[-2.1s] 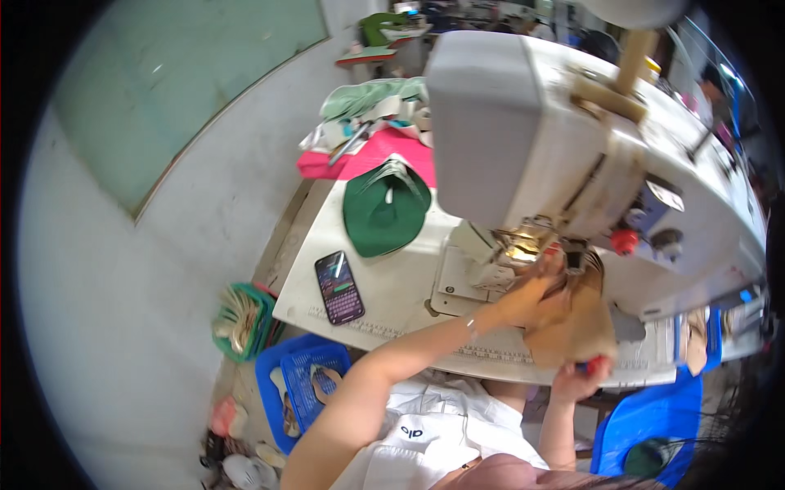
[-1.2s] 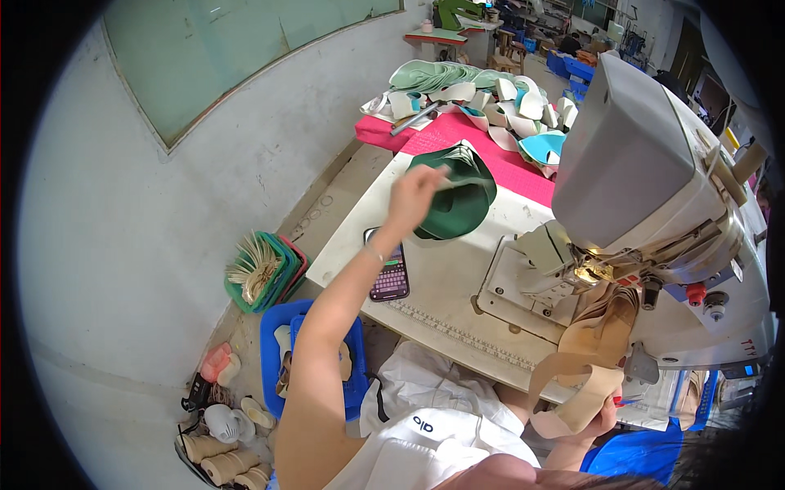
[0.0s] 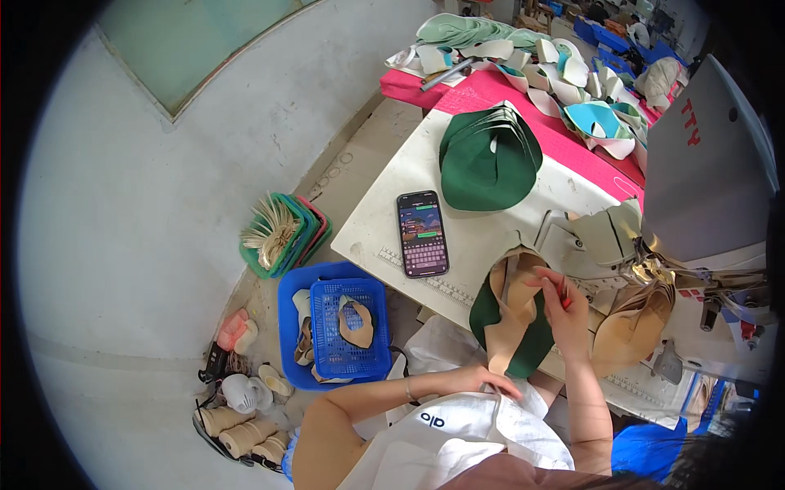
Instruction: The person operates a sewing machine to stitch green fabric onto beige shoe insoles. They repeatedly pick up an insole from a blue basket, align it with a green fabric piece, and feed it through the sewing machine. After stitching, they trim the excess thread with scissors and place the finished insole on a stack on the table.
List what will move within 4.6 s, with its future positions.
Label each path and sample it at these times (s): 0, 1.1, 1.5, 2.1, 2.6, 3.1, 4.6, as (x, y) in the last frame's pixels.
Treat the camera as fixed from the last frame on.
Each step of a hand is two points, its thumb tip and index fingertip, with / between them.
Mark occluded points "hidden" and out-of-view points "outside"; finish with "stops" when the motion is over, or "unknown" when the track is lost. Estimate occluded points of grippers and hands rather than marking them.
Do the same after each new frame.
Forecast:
red thread snips: hidden (559, 306) (546, 308) (581, 332) (584, 329) (600, 324) (598, 324)
beige shoe lining piece: (513, 312) (517, 328) (518, 326) (521, 326) (524, 319) stops
green shoe upper with pale backing: (493, 316) (494, 289) (487, 311) (490, 292) (492, 288) stops
left hand: (501, 404)/(515, 398) (486, 349)/(468, 320) (507, 254)/(520, 216) (441, 266)/(391, 230) (423, 260)/(384, 231) stops
right hand: (546, 284)/(540, 273) (556, 309)/(560, 282) (543, 312)/(546, 285) (572, 318)/(577, 303) (577, 314)/(578, 302) (595, 310)/(588, 306) (592, 310)/(583, 308)

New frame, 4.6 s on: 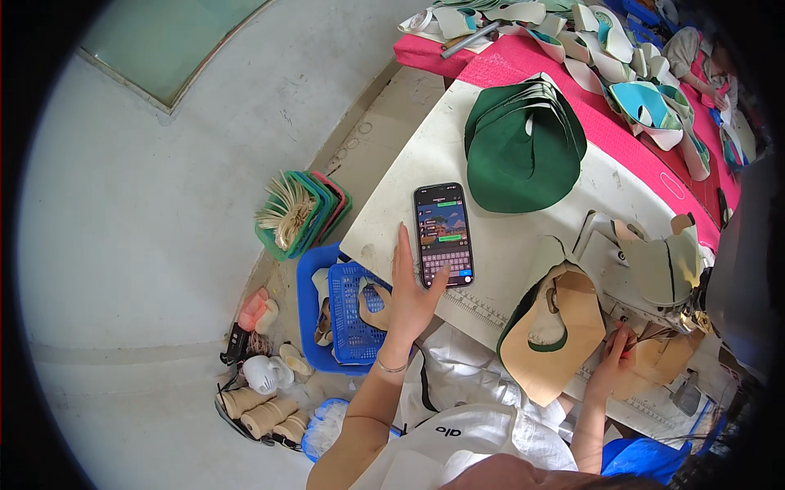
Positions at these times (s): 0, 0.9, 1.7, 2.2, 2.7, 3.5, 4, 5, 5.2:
red thread snips: (628, 345) (627, 345) (622, 342) (603, 341) (573, 286) (625, 401) (619, 401) (606, 399) (620, 392)
beige shoe lining piece: (553, 341) (553, 341) (553, 341) (543, 342) (536, 346) (615, 344) (608, 343) (588, 346) (608, 339)
green shoe upper with pale backing: (522, 306) (522, 306) (522, 306) (509, 323) (505, 365) (622, 329) (616, 329) (597, 329) (615, 319)
left hand: (445, 270)/(404, 229) (455, 267)/(410, 223) (467, 269)/(417, 225) (547, 270)/(541, 219) (540, 265)/(543, 245) (584, 380)/(601, 314) (602, 338)/(599, 300) (587, 341)/(590, 309) (611, 333)/(612, 308)
right hand: (625, 330)/(616, 325) (625, 329)/(615, 327) (619, 327)/(614, 318) (591, 333)/(591, 322) (566, 296)/(569, 266) (599, 393)/(615, 384) (601, 392)/(606, 385) (591, 389)/(600, 378) (607, 378)/(616, 369)

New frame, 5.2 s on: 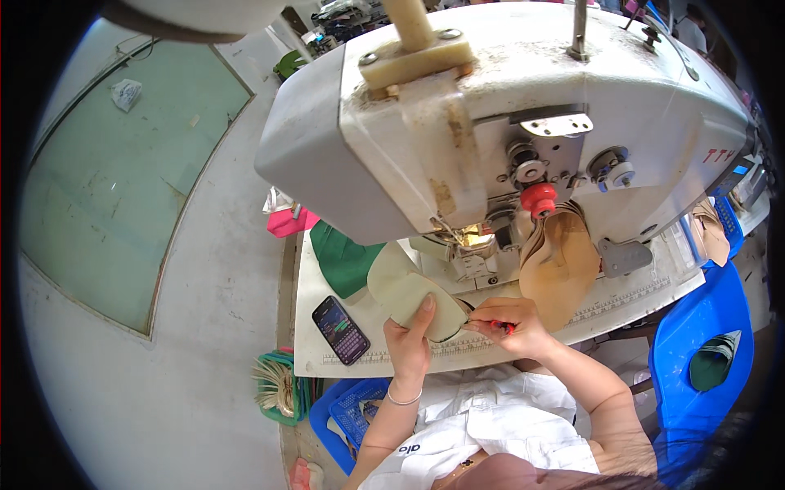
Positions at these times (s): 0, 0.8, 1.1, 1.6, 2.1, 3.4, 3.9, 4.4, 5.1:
red thread snips: (500, 326) (509, 297) (500, 294) (499, 292) (505, 279) (532, 212) (529, 269) (532, 286) (501, 288)
beige shoe lining piece: (464, 305) hidden hidden hidden hidden hidden (427, 265) (427, 265) hidden
green shoe upper with pale backing: (412, 294) (449, 272) (448, 267) (446, 264) (438, 265) (453, 257) (453, 257) (453, 257) (444, 282)
stitched pale green and beige shoe upper: (429, 247) hidden hidden hidden hidden (287, 199) (321, 442) (401, 412) (401, 412)
left hand: (427, 302)/(424, 289) (443, 257)/(433, 241) (439, 252)/(434, 236) (436, 251)/(431, 234) (410, 238)/(407, 223) (262, 204)/(262, 190) (330, 441)/(314, 437) (355, 361)/(346, 341) (450, 262)/(450, 258)
right hand: (473, 327)/(473, 316) (477, 293)/(479, 288) (471, 290)/(472, 286) (470, 288)/(470, 282) (480, 272)/(473, 274) (510, 215)/(505, 212) (529, 253)/(519, 267) (511, 278)/(500, 273) (472, 282)/(466, 295)

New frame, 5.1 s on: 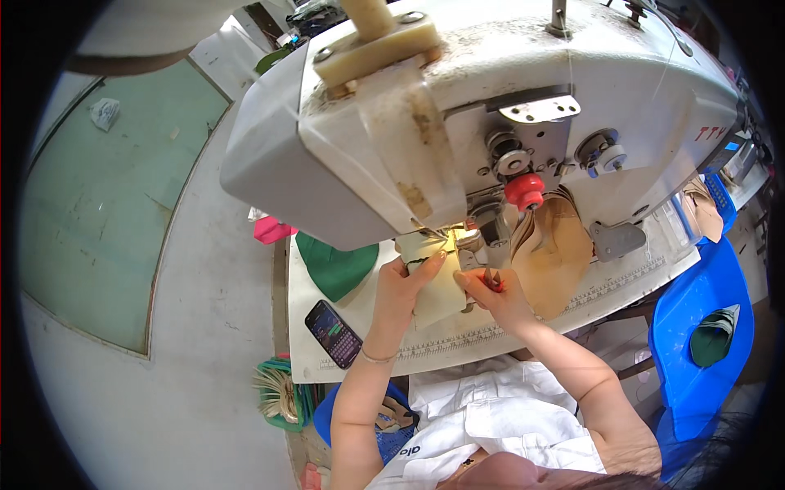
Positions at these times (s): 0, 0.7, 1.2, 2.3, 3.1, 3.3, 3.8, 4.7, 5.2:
red thread snips: (493, 281) (490, 271) (489, 292) (491, 280) (484, 261) (488, 262) (490, 259) (494, 255) (487, 268)
green shoe upper with pale backing: (434, 279) (434, 275) (433, 287) (443, 288) (442, 282) (440, 281) (431, 267) (443, 267) (433, 260)
left hand: (438, 258)/(438, 253) (436, 261)/(435, 253) (436, 262)/(437, 257) (445, 278)/(445, 276) (419, 265)/(420, 258) (428, 261)/(430, 259) (403, 250)/(415, 242) (437, 261)/(437, 252) (437, 262)/(433, 252)
right hand: (463, 277)/(458, 290) (459, 273)/(455, 274) (456, 295)/(452, 297) (463, 288)/(466, 293) (457, 266)/(461, 273) (459, 266)/(462, 267) (459, 264)/(465, 278) (466, 265)/(473, 270) (461, 270)/(464, 273)

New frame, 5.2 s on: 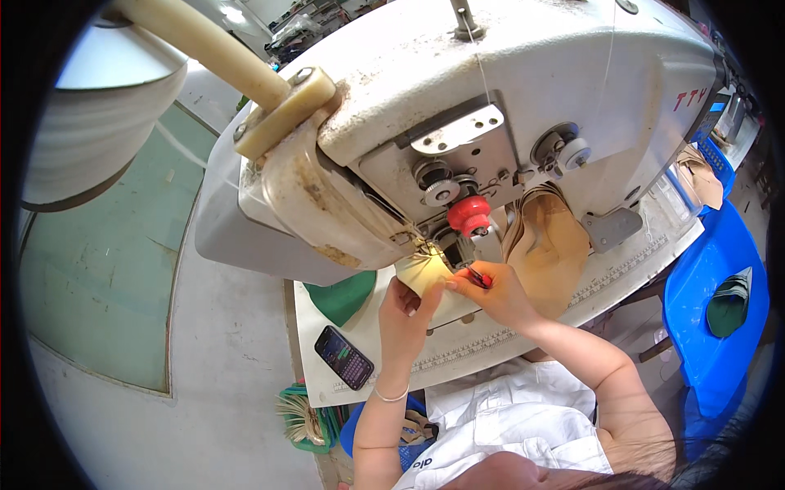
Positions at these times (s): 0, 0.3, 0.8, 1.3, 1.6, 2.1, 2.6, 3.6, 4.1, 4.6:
red thread snips: (478, 278) (479, 276) (483, 310) (472, 308) (473, 289) (500, 281) (560, 201) (641, 263) (598, 293) (424, 315)
green shoe upper with pale backing: (426, 277) (433, 289) (426, 293) (421, 290) (424, 282) (423, 270) (418, 267) (407, 261) stops
beige shoe lining piece: (548, 255) (548, 255) (548, 255) (548, 255) (548, 255) (548, 255) (543, 261) (604, 305) (555, 339) (414, 388)
green shoe upper with pale backing: (340, 298) (340, 298) (340, 298) (340, 298) (340, 298) (340, 298) (340, 298) (332, 282) (321, 293) (416, 344)
left hand: (426, 280)/(423, 270) (423, 276)/(427, 276) (417, 278)/(417, 266) (425, 280)/(426, 272) (418, 267)/(417, 254) (403, 245)/(396, 231) (370, 239)/(358, 228) (354, 315)/(343, 305) (334, 292)/(329, 282) (489, 383)/(491, 362)
right hand: (452, 284)/(457, 286) (451, 283)/(456, 288) (454, 309)/(453, 321) (443, 308)/(449, 315) (442, 290)/(447, 294) (474, 274)/(468, 272) (542, 200)/(536, 212) (635, 272)/(613, 251) (591, 314)/(561, 287) (415, 332)/(421, 340)

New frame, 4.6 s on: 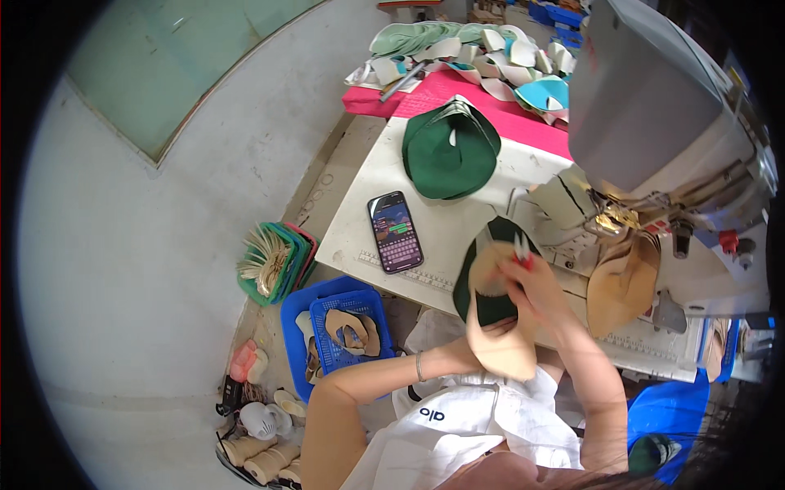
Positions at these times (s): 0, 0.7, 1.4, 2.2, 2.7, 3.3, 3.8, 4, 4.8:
red thread snips: (524, 255) (527, 251) (511, 241) (553, 296) (545, 306) (539, 316) (567, 310) (582, 297) (592, 277)
beige shoe lining piece: (500, 316) (496, 286) (483, 290) (545, 248) (541, 265) (537, 271) (576, 275) hidden hidden
green shoe upper with pale backing: (481, 272) (470, 302) (512, 308) (490, 210) (512, 243) (509, 250) (548, 239) (564, 233) (591, 235)
left hand: (500, 352)/(518, 335) (463, 262)/(447, 232) (464, 217)/(474, 199) (478, 254)/(484, 216) (488, 300)/(489, 260) (488, 300)/(490, 266) (534, 250)/(532, 238) (551, 242)/(548, 229) (561, 215)/(561, 203)
right hand: (503, 262)/(502, 274) (521, 251)/(523, 236) (505, 245)/(505, 227) (519, 286)/(544, 234) (518, 311)/(519, 297) (519, 316)/(514, 301) (551, 305)/(550, 294) (563, 289)/(562, 283) (578, 258)/(573, 258)

